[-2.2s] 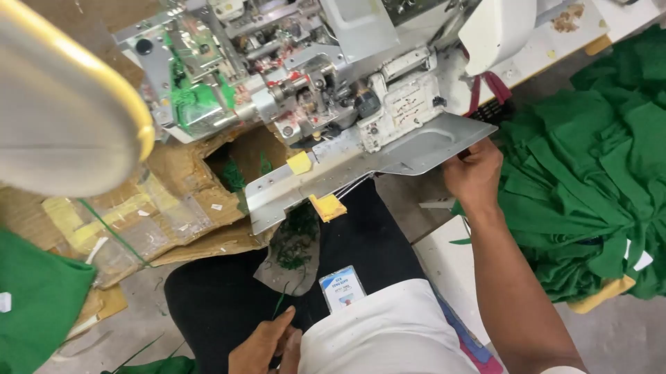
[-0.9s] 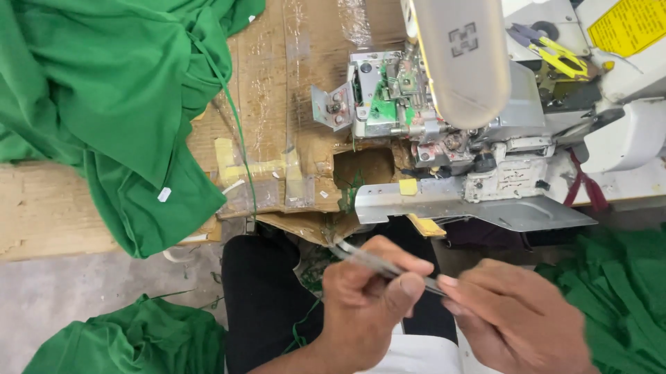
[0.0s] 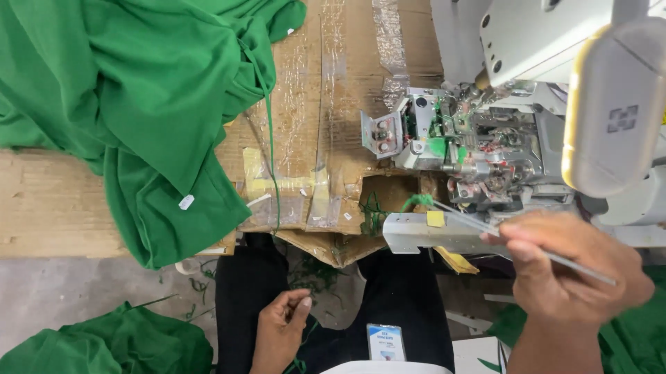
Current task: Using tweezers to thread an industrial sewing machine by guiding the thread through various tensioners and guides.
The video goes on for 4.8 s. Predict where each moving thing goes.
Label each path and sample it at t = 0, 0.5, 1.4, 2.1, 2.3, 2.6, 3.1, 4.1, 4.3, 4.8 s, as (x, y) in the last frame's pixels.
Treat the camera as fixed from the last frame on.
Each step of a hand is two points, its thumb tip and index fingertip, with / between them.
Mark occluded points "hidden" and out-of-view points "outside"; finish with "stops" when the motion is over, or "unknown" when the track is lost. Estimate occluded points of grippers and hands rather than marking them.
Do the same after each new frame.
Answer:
metal tweezers: (520, 242) (504, 218) (485, 148) (549, 237) (510, 251) (485, 263) (474, 308) (513, 185) (520, 163) (517, 170)
clump of green lint and thread: (418, 202) (403, 223) stops
left hand: (307, 298)/(312, 295) (318, 301)/(320, 295) (319, 300)/(320, 294) (316, 296)/(318, 289) (344, 302)/(337, 276) (416, 275)/(414, 262) (414, 322)/(405, 261) (330, 295)/(322, 275) (304, 293)/(297, 276) (306, 295)/(300, 278)
right hand: (518, 243)/(511, 240) (497, 196)/(474, 209) (477, 136)/(475, 131) (549, 232)/(537, 223) (525, 256)/(509, 247) (506, 253)/(480, 251) (464, 316)/(464, 304) (575, 172)/(630, 225) (532, 176)/(595, 223) (537, 187)/(540, 174)

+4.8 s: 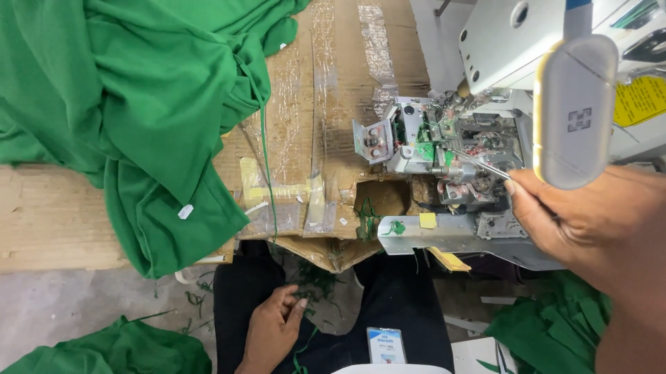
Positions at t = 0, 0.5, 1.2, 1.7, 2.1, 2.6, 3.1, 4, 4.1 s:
metal tweezers: (497, 172) (493, 187) (472, 162) (475, 175) (509, 188) (545, 257) (541, 158) (513, 153) (513, 153)
left hand: (304, 302)/(297, 287) (308, 305)/(300, 290) (307, 306)/(302, 294) (305, 305)/(301, 293) (308, 305)/(303, 294) (308, 307)/(301, 295) (308, 306)/(302, 293) (300, 312)/(290, 301) (302, 311)/(292, 302)
right hand: (517, 188)/(519, 176) (501, 184)/(497, 182) (478, 170)/(488, 152) (481, 183)/(504, 213) (507, 191)/(504, 189) (551, 262)/(535, 239) (555, 160)/(556, 164) (526, 154)/(502, 153) (519, 151)/(494, 152)

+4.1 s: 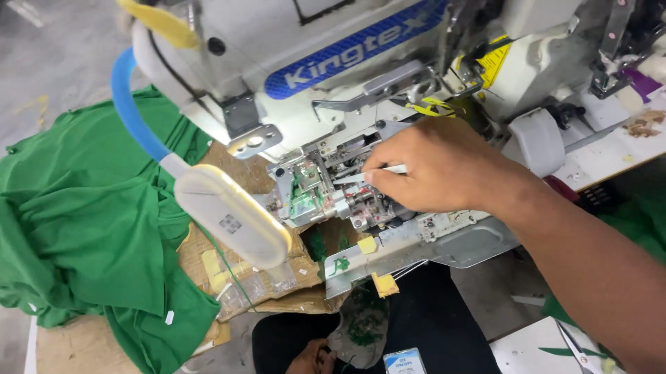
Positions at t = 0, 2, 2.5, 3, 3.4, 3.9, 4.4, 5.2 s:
metal tweezers: (377, 173) hidden hidden hidden (392, 162) (386, 154) (389, 154) hidden
right hand: (374, 173)/(364, 177) outside outside/(652, 221) unknown

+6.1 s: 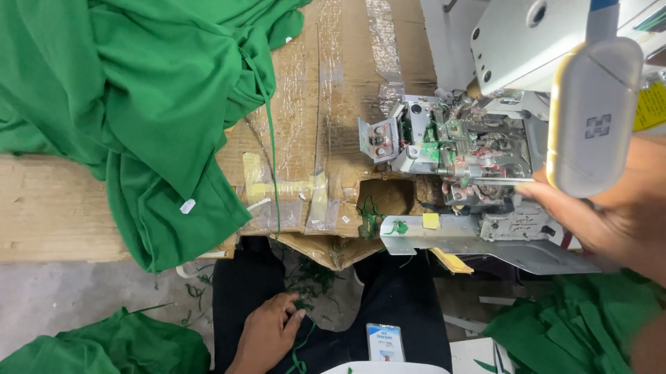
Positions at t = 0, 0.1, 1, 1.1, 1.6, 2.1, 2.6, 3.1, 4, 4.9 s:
metal tweezers: (515, 181) (515, 176) (473, 163) (465, 163) (463, 176) (444, 140) (485, 188) (464, 160) (425, 110) (420, 96)
left hand: (302, 310)/(298, 297) (303, 311)/(299, 296) (302, 311)/(298, 297) (303, 310)/(299, 295) (301, 310)/(298, 296) (302, 311)/(298, 296) (302, 310)/(298, 296) (302, 309)/(299, 293) (210, 175)/(190, 161) (216, 178)/(197, 172)
right hand: (513, 179)/(575, 204) (513, 184)/(559, 190) (555, 162)/(553, 193) (521, 179)/(524, 185) (473, 167)/(482, 163) (534, 149)/(525, 165) (484, 195)/(492, 188) (424, 189)/(428, 186) (404, 97)/(423, 108) (396, 94)/(419, 105)

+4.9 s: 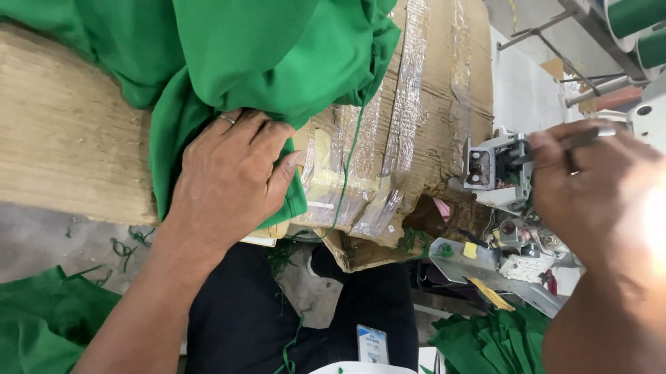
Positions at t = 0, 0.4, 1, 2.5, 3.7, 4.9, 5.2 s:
metal tweezers: (562, 144) (549, 122) (566, 124) (558, 173) (592, 181) (567, 150) (585, 226)
right hand: (538, 134)/(547, 151) (533, 115)/(550, 158) (542, 114)/(555, 152) (538, 161)/(532, 164) (624, 164)/(574, 179) (533, 147)/(534, 169) (647, 201)/(582, 224)

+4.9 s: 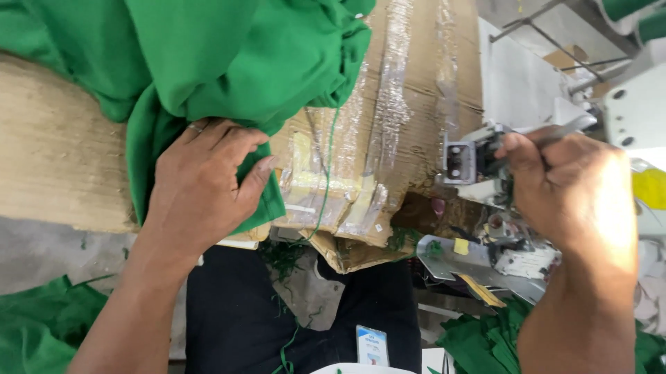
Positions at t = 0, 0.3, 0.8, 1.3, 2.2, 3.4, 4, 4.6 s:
metal tweezers: (546, 138) (564, 215) (616, 291) (615, 320) (554, 301) (618, 234) (605, 265) (583, 299)
left hand: (270, 159)/(261, 144) (267, 160)/(258, 144) (410, 196)/(413, 147) (497, 294)/(497, 251) (525, 339)/(551, 315) (535, 297)/(541, 267) (586, 229)/(584, 233) (595, 219)/(574, 227)
right hand: (511, 137)/(516, 160) (624, 186)/(562, 214) (619, 285)/(586, 270) (621, 317)/(595, 310) (577, 333)/(578, 311) (623, 232)/(622, 228) (607, 272)/(607, 267) (568, 300)/(573, 281)

